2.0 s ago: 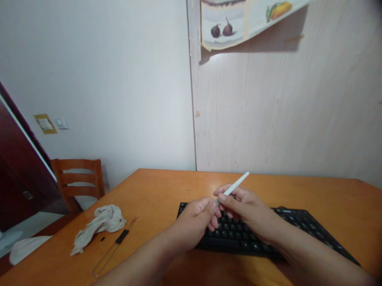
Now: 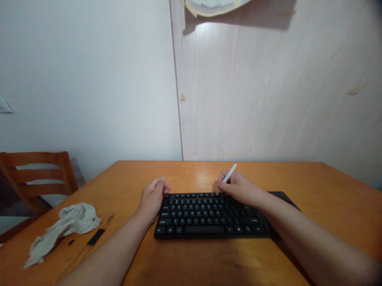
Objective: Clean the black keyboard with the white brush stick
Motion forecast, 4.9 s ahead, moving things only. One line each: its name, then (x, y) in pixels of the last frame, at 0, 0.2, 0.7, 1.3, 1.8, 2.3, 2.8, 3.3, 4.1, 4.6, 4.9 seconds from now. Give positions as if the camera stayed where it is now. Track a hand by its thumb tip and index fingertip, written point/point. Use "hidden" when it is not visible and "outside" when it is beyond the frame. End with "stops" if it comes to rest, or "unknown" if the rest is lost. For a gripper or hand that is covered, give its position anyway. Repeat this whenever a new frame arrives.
white brush stick: (226, 180) (230, 177) (230, 174) (242, 175) (242, 184) (242, 185) (247, 182) (243, 185) (242, 184) stops
right hand: (221, 185)/(222, 186) (222, 185)/(223, 185) (221, 181)/(223, 179) (231, 178)/(233, 181) (232, 186)/(235, 190) (233, 186)/(235, 191) (235, 185)/(235, 189) (234, 187)/(233, 193) (233, 187)/(232, 191) stops

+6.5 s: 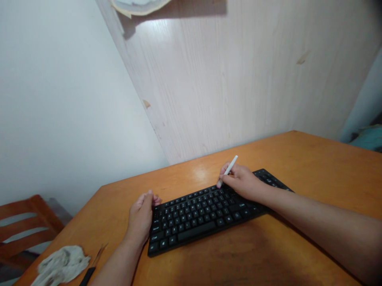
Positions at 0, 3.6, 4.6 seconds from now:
white brush stick: (227, 171) (238, 162) (230, 171)
right hand: (222, 176)/(222, 177) (230, 166)/(231, 172) (221, 176)/(224, 178)

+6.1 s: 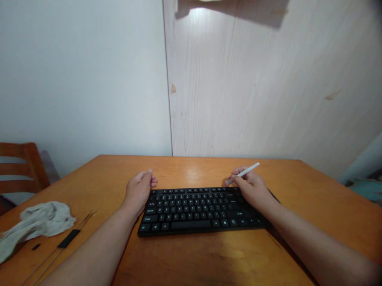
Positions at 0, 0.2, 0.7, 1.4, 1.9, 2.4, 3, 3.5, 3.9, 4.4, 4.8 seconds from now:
white brush stick: (242, 174) (239, 176) (242, 175) (232, 180) (234, 179) (235, 178) (240, 174) stops
right hand: (232, 177)/(234, 176) (231, 179)/(232, 178) (232, 178)/(233, 177) (222, 182)/(222, 185) (223, 181)/(222, 184) (226, 180)/(225, 183) (231, 178)/(232, 178) (235, 177)/(234, 175) (233, 178)/(232, 175) stops

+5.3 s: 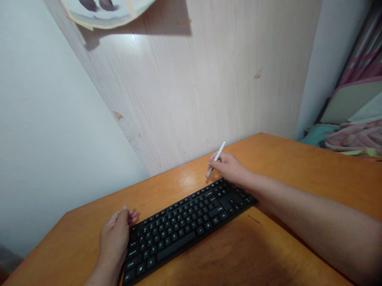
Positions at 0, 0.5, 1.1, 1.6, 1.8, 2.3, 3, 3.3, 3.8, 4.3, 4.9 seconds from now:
white brush stick: (216, 160) (213, 150) (230, 159) (224, 170) (224, 170) (226, 169) (225, 171) (223, 173) (224, 171) (224, 173) (227, 169)
right hand: (210, 164)/(210, 164) (204, 155)/(208, 158) (222, 161)/(223, 165) (217, 175)/(219, 176) (217, 176)/(220, 177) (219, 175)/(219, 179) (218, 178)/(218, 182) (218, 179)/(218, 182) (218, 177)/(217, 181) (218, 179)/(219, 182) (219, 175)/(220, 178)

